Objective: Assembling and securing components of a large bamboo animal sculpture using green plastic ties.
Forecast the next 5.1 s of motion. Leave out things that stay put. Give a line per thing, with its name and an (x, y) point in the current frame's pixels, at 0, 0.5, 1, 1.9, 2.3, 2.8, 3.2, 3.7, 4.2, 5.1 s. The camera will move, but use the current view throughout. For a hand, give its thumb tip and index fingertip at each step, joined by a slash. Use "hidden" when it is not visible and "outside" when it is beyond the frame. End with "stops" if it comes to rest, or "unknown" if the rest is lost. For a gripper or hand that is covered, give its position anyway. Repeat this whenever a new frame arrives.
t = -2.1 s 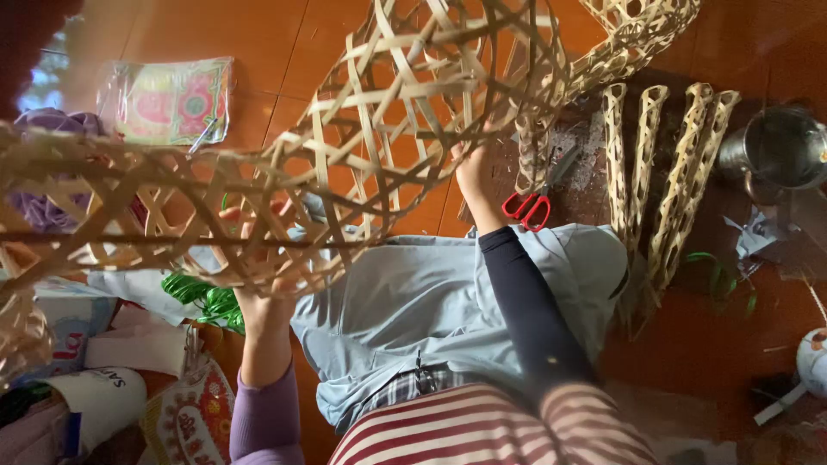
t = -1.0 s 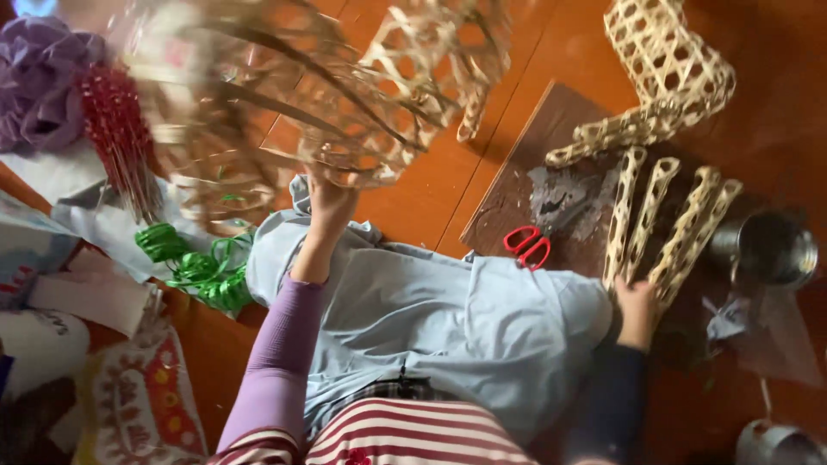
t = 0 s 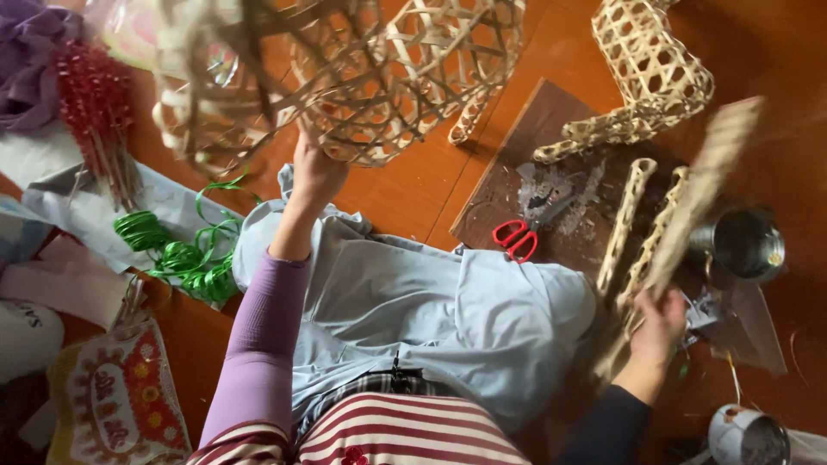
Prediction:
woven bamboo horse frame: (355, 78) (343, 66) (352, 91) (352, 91) (352, 91) (352, 91) (352, 91) (352, 91) (323, 89) (389, 71)
woven bamboo leg tube: (691, 207) (565, 149) (464, 146) (340, 176) (303, 249) (307, 324) (291, 363) (325, 266) (511, 177) (564, 232)
left hand: (344, 139)/(333, 112) (314, 150)/(297, 142) (396, 205)/(399, 197) (410, 234)/(407, 216) (437, 266)/(440, 250) (437, 288)/(432, 290) (433, 316)/(433, 313) (458, 248)/(459, 235) (333, 143)/(326, 131) (346, 144)/(324, 125)
right hand: (642, 290)/(657, 282) (534, 251)/(542, 226) (477, 251)/(472, 237) (462, 258)/(465, 244) (460, 262)/(458, 246) (442, 290)/(448, 287) (440, 301)/(441, 299) (481, 238)/(457, 204) (720, 208)/(675, 214) (581, 223)/(572, 205)

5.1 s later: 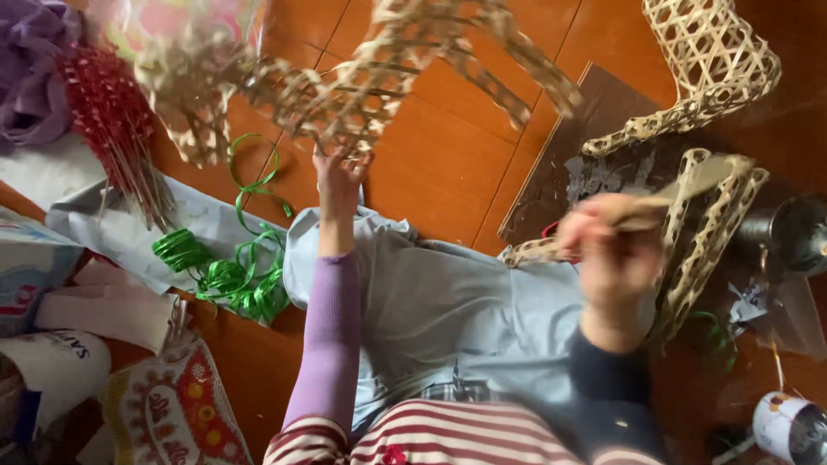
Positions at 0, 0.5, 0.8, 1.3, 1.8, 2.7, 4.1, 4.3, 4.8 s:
woven bamboo horse frame: (381, 71) (457, 37) (448, 22) (505, 46) (536, 107) (448, 62) (393, 95) (406, 103) (417, 110)
woven bamboo leg tube: (581, 239) (497, 232) (512, 218) (532, 236) (520, 248) (486, 211) (433, 164) (435, 201) (441, 192)
left hand: (342, 150)/(318, 131) (415, 117)/outside (424, 88)/outside (425, 125)/(380, 6) (435, 167)/(391, 61) (420, 142)/(358, 84) (361, 145)/(325, 89) (378, 143)/(330, 85) (374, 118)/(331, 67)
right hand: (602, 236)/(590, 212) (479, 173)/(474, 183) (486, 173)/(474, 155) (506, 175)/(491, 135) (505, 157)/(495, 148) (473, 168)/(471, 153) (422, 147)/(421, 143) (427, 137)/(419, 132) (436, 124)/(430, 119)

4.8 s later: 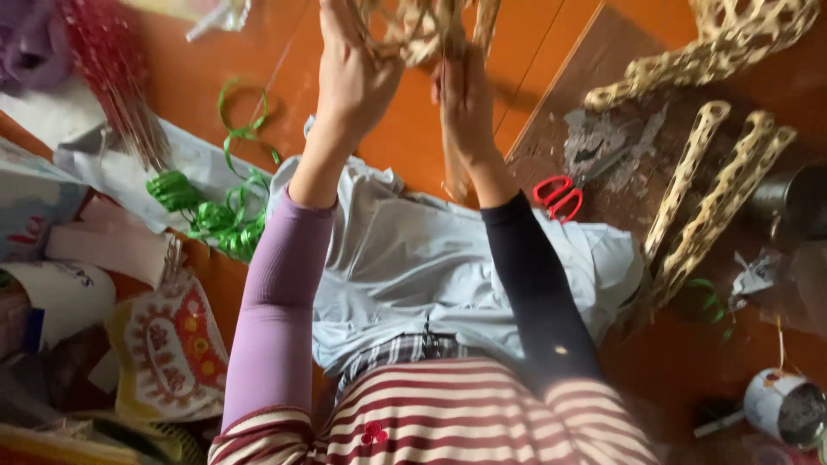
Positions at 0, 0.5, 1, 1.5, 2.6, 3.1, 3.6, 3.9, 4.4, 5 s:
woven bamboo horse frame: (426, 19) (438, 3) (430, 64) (499, 49) (496, 78) (479, 62) (464, 78) stops
woven bamboo leg tube: (451, 136) (455, 160) (460, 137) (500, 229) (488, 215) (445, 178) stops
bundle of green plastic ribbon: (213, 217) (213, 217) (213, 217) (213, 217) (213, 217) (213, 217) (213, 217) (197, 214) (204, 222) (253, 176)
left hand: (385, 47)/outside (405, 73)/(391, 17) (405, 71)/(385, 42) (406, 104)/(405, 75) (438, 117)/(443, 120) (428, 101)/(428, 123) (281, 124)/(269, 123) (256, 153)/(253, 155) (358, 280)/(367, 274) (357, 256)/(361, 251)
right hand: (451, 60)/(446, 55) (454, 80)/(440, 86) (465, 75)/(462, 54) (444, 123)/(449, 120) (451, 132)/(450, 141) (493, 200)/(486, 145) unknown

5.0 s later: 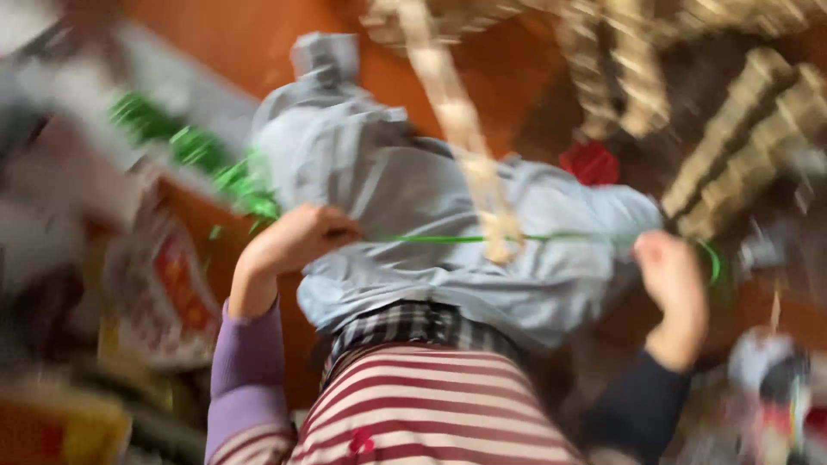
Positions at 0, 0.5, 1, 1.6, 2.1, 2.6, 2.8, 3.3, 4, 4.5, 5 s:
red-handled scissors: (592, 155) (592, 155) (597, 165) (637, 141) (537, 342) (398, 291) (396, 287) (398, 287) (388, 239) (441, 249) (689, 170)
bundle of green plastic ribbon: (207, 155) (284, 198) (304, 252) (281, 234) (240, 220) (219, 248) (220, 251) (211, 252) (266, 238) (275, 214) (268, 206)
green plastic tie strip: hidden hidden hidden hidden hidden hidden hidden hidden hidden (525, 149) (551, 146)
left hand: (350, 240)/(354, 233) (373, 231)/(379, 222) (426, 233)/(439, 224) (389, 237)/(403, 226) (340, 189)/(359, 179) (309, 140)/(379, 165) (316, 153)/(387, 167) (276, 142)/(366, 135) (340, 156)/(419, 181) (353, 173)/(392, 189) (413, 227)/(416, 220)
right hand: (640, 246)/(637, 248) (786, 218)/(774, 221) (563, 152)/(580, 149) (642, 130)/(638, 126) (559, 301)/(551, 267) (426, 300)/(422, 264) (435, 296)/(421, 272) (425, 298)/(420, 268) (422, 247)/(398, 238) (447, 266)/(435, 249) (683, 174)/(688, 176)

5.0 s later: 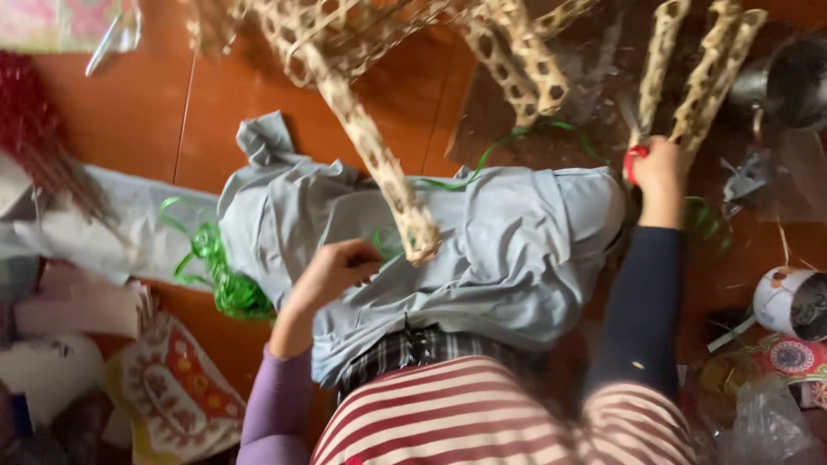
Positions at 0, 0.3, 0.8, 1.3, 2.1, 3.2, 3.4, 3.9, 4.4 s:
green plastic tie strip: (485, 161) (485, 160) (498, 151) (499, 155) (510, 150) (520, 253) (519, 235) (534, 225) (525, 252)
left hand: (374, 266)/(376, 259) (421, 235)/(421, 226) (448, 202)/(444, 204) (445, 206)/(442, 200) (459, 203)/(451, 190) (337, 169)/(341, 169) (416, 193)/(415, 190) (401, 208)/(405, 208) (371, 171)/(371, 162)
right hand: (634, 152)/(641, 153) (497, 201)/(490, 189) (458, 207)/(454, 204) (452, 210)/(445, 204) (458, 202)/(460, 195) (812, 286)/(811, 276) (629, 230)/(629, 215) (703, 213)/(728, 198) (380, 170)/(377, 162)

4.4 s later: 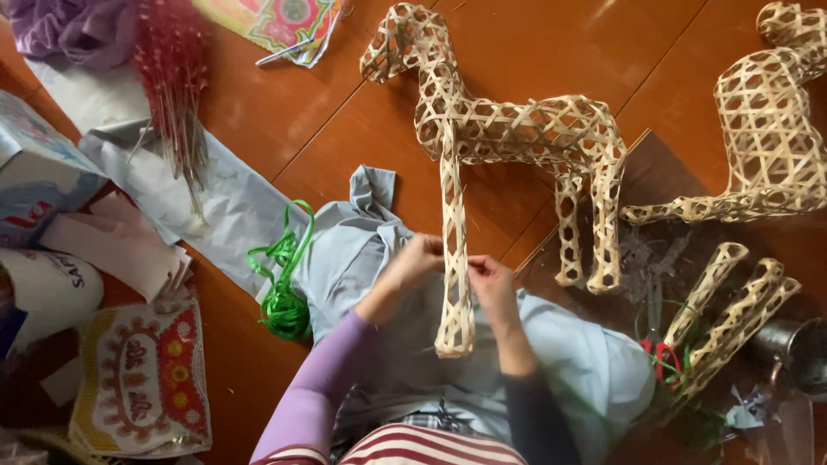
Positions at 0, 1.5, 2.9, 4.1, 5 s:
woven bamboo horse frame: (517, 132) (525, 156) (534, 168) (545, 174) (536, 181)
woven bamboo leg tube: (454, 239) (503, 283) (504, 299) (497, 314) (501, 322)
green plastic tie strip: (569, 394) hidden hidden (468, 195) (479, 235)
left hand: (455, 260)/(457, 253) (456, 197)/(455, 179) (466, 208)/(469, 187) (450, 176)/(453, 183) (484, 213)/(483, 204)
right hand: (464, 264)/(460, 255) (472, 193)/(464, 188) (478, 204)/(469, 198) (485, 214)/(488, 215) (491, 208)/(486, 199)

